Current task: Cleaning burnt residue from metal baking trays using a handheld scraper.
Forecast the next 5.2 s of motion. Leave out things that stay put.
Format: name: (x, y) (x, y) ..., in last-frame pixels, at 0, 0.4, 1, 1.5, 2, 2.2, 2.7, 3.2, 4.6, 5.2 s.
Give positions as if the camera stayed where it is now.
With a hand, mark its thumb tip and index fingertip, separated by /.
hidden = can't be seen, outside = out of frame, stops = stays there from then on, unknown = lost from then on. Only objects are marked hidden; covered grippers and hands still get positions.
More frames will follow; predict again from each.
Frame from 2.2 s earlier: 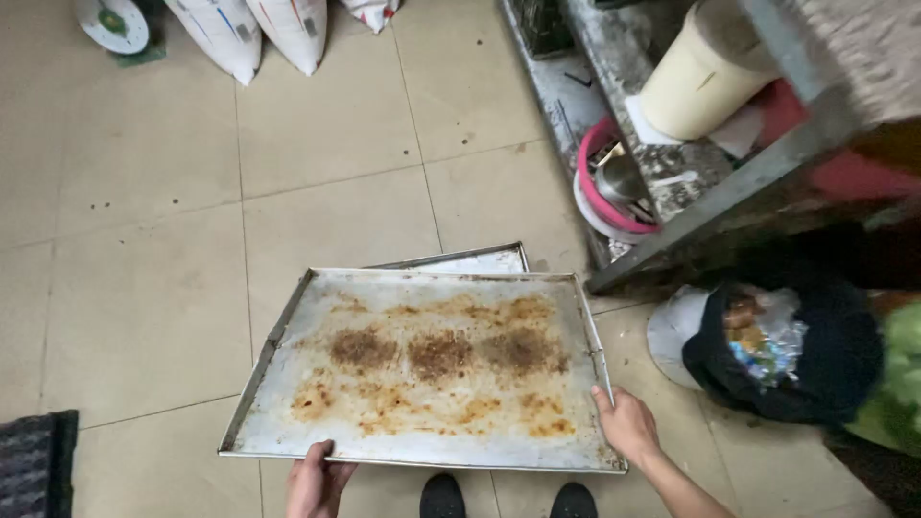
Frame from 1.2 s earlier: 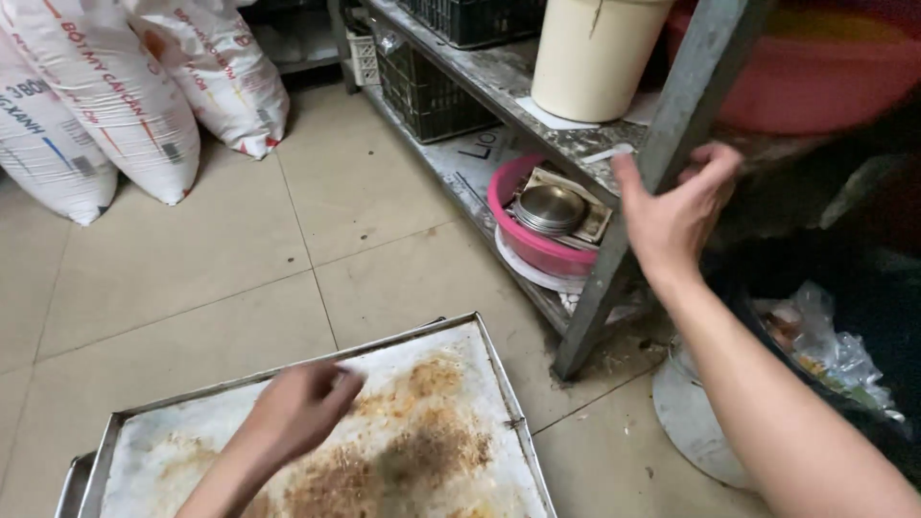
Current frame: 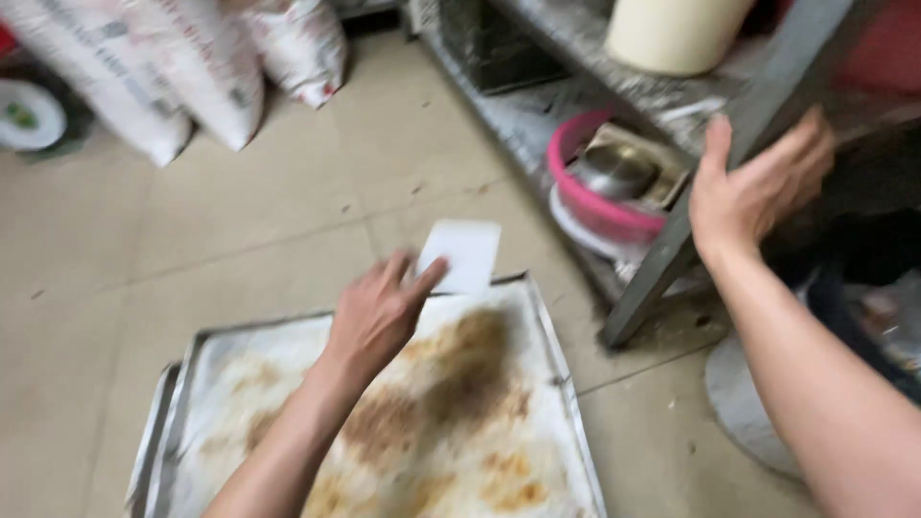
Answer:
metal baking tray with three brown burnt patches: (381, 424) (388, 432) (369, 438) (363, 456) (357, 453) (363, 449) (363, 445) (356, 444) (361, 430) (379, 424)
white plastic scraper: (459, 256) (242, 503) (273, 473) (306, 464) (137, 504) (176, 516) (341, 432) (491, 418) (457, 320) (494, 286)
left hand: (412, 292)/(444, 259) outside/(203, 503) (254, 487)/(231, 486) (337, 474)/(245, 451) outside/(110, 510) (188, 511)/(154, 494) (346, 452)/(321, 406) (466, 436)/(465, 405) (447, 334)/(442, 316) (479, 297)/(485, 278)
right hand: (719, 141)/(813, 114) (571, 390)/(587, 375) (574, 414)/(584, 397) (567, 414)/(578, 404) (567, 418)/(577, 408) (573, 419)/(581, 412) (570, 418)/(579, 411) (569, 423)/(576, 407) (577, 432)/(585, 411) (572, 431)/(581, 410)

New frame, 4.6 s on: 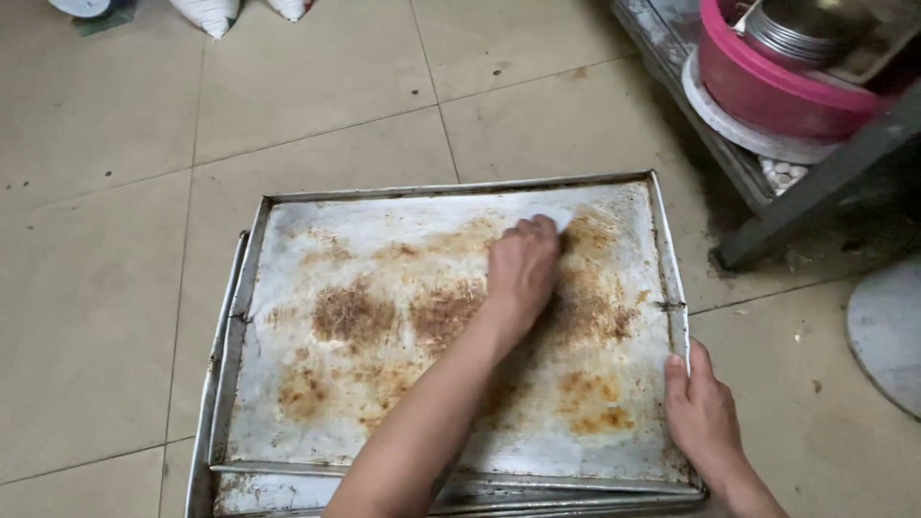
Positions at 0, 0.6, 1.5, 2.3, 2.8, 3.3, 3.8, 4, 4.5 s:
metal baking tray with three brown burnt patches: (453, 328) (483, 322) (519, 351) (482, 377) stops
white plastic scraper: (551, 226) (595, 191) (637, 274) (564, 428) (524, 426) (600, 420) (609, 413) (738, 357) outside
left hand: (536, 242)/(531, 221) (576, 203)/(585, 181) (612, 277)/(636, 259) (544, 458)/(548, 422) (526, 433)/(500, 388) (604, 420)/(588, 376) (613, 415)/(606, 372) (743, 363)/(737, 322) outside
right hand: (674, 361)/(684, 341) (671, 359)/(681, 340) (697, 359)/(691, 342) (633, 419)/(627, 405) (629, 430)/(618, 444) (640, 432)/(633, 445) (650, 423)/(630, 430) (628, 424)/(606, 423) (662, 365)/(651, 363)

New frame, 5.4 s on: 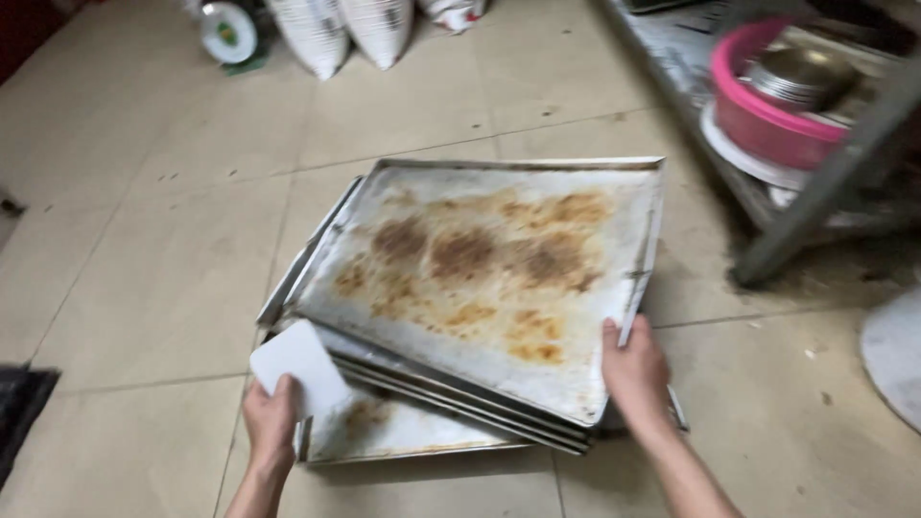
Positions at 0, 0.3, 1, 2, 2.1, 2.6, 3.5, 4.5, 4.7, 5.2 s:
metal baking tray with three brown burnt patches: (482, 276) (374, 263) (120, 213) (141, 272) stops
white plastic scraper: (299, 370) (190, 477) (203, 463) (196, 465) (205, 464) (220, 368) (280, 368) (446, 279) (515, 291) (506, 302)
deep scratched metal baking tray: hidden hidden (415, 267) (415, 267) (415, 267) (437, 294) (448, 234) (471, 275) stops
left hand: (290, 373)/(289, 362) (180, 476)/(171, 485) (190, 465)/(172, 482) (187, 461)/(163, 491) (191, 456)/(161, 486) (195, 367)/(199, 377) (257, 361)/(276, 354) (448, 263)/(437, 253) (499, 299)/(501, 277) (502, 265)/(507, 310)
right hand: (607, 322)/(617, 324) (574, 271)/(566, 262) (218, 202)/(224, 204) (423, 249)/(442, 220) (533, 319)/(579, 272) (583, 344)/(585, 352) (602, 229)/(602, 209) (658, 363)/(664, 348) (653, 367)/(660, 347) (652, 369)/(661, 349)

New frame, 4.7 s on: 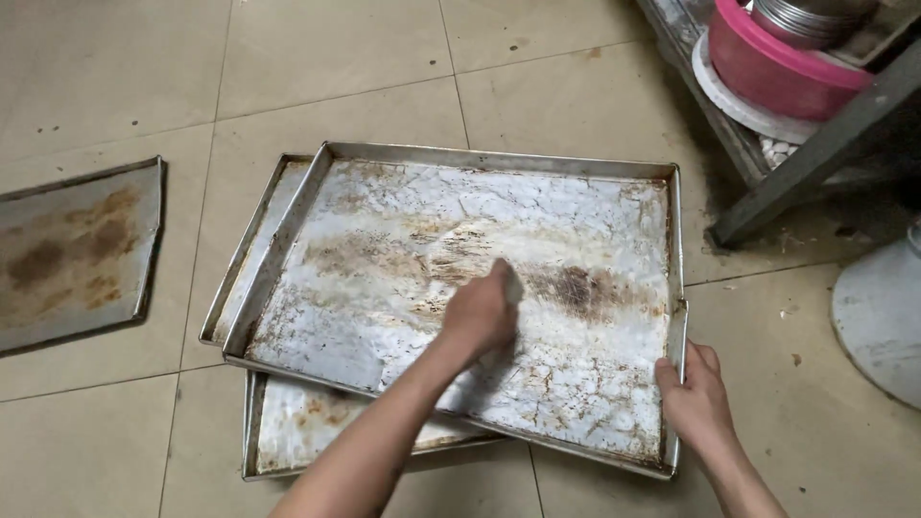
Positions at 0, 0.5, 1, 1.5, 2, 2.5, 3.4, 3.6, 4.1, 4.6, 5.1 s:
white plastic scraper: (509, 288) (501, 302) (574, 284) (605, 304) (497, 339) (650, 358) outside outside (896, 198) (302, 379) (99, 484)
deep scratched metal baking tray: (463, 295) (476, 302) (525, 288) (588, 284) (633, 285) (666, 309) outside outside (679, 329) (543, 383) (76, 402)
left hand: (493, 300)/(492, 271) (494, 261)/(500, 308) (558, 289)/(550, 245) (606, 309)/(611, 265) (498, 328)/(468, 292) (653, 357)/(628, 318) outside outside (865, 210)/(852, 183) (281, 378)/(291, 372) (64, 507)/(90, 479)
right hand: (663, 363)/(668, 339) (662, 367)/(669, 342) (666, 360)/(674, 347) (680, 362)/(680, 355) (703, 361)/(689, 348) (706, 367)/(680, 353) (741, 347)/(700, 329) (736, 376)/(701, 345) (627, 340)/(653, 340) (720, 356)/(722, 330) (515, 285)/(509, 210)

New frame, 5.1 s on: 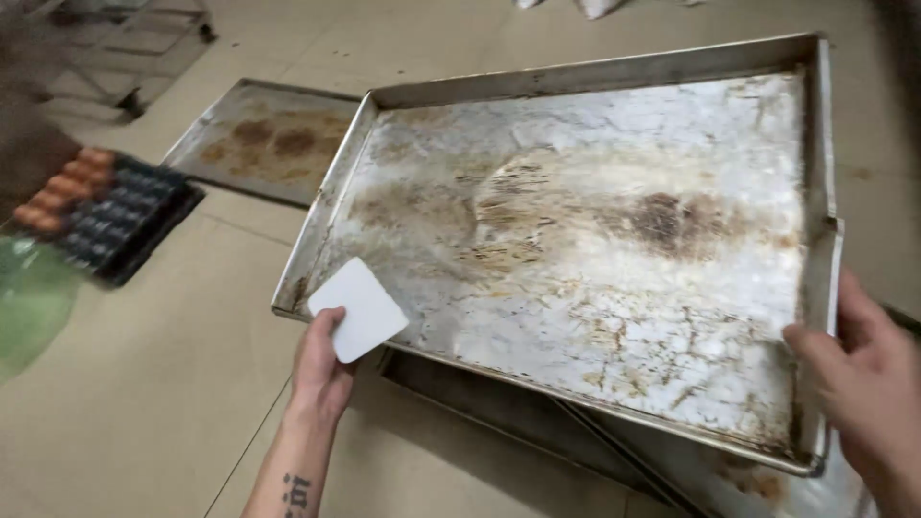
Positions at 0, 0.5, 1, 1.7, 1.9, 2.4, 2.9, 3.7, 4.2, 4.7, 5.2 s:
white plastic scraper: (357, 308) outside outside (291, 344) (412, 278) (431, 271) (321, 327) (362, 366) (331, 384) (320, 370) (385, 265)
deep scratched metal baking tray: (568, 237) (154, 363) (126, 399) (247, 292) stops
metal baking tray with dark burnt spots: (734, 475) (734, 475) (734, 475) (734, 475) (734, 475) (673, 317) (687, 288) (373, 118) (278, 131) stops
metal baking tray with brown speckles: hidden hidden hidden hidden hidden hidden (472, 187) (472, 187) (472, 187) (472, 187) (620, 321)
left hand: (339, 309)/(350, 301) outside outside (277, 349)/(279, 340) (396, 271)/(398, 267) (431, 263)/(432, 265) (307, 320)/(306, 318) (349, 372)/(344, 370) (327, 383)/(301, 387) (325, 361)/(289, 370) (380, 261)/(364, 250)
right hand: (794, 326)/(815, 262) (324, 272)/(309, 242) (281, 265)/(308, 251) (689, 364)/(723, 334) (809, 503)/(893, 514) (894, 464)/(868, 443) outside (405, 138)/(410, 134) (388, 152)/(397, 151) (765, 401)/(817, 393) (785, 489)/(803, 476)

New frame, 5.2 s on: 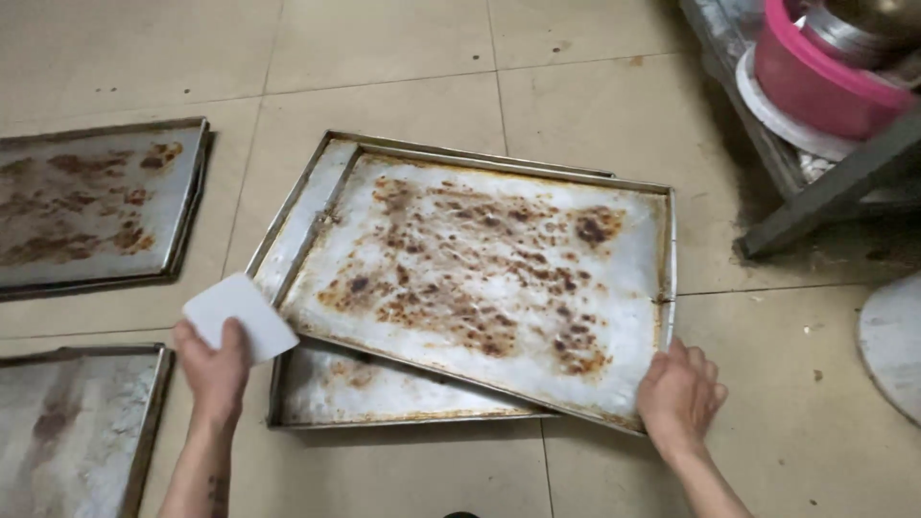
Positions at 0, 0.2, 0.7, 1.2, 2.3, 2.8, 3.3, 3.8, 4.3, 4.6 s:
white plastic scraper: (240, 319) (285, 290) (364, 319) (439, 283) (343, 218) (504, 238) (501, 212) (379, 173) (560, 198) (659, 207)
metal baking tray with brown speckles: (482, 281) (487, 280) (492, 284) (501, 291) (502, 285) (496, 289) (493, 287) (504, 289) (484, 285) (473, 283)
left hand: (231, 319)/(209, 315) (277, 279)/(255, 268) (368, 321)/(339, 291) (434, 299)/(428, 260) (352, 219)/(340, 210) (490, 244)/(502, 219) (490, 214)/(485, 197) (373, 182)/(366, 169) (563, 216)/(555, 208) (646, 208)/(651, 202)
right hand: (660, 358)/(670, 340) (668, 352)/(681, 333) (679, 360)/(685, 340) (678, 349)/(682, 345) (678, 352)/(679, 358) (676, 359)/(679, 359) (678, 360)/(680, 362) (677, 364)/(682, 363) (672, 357)/(671, 362) (660, 357)/(664, 358)

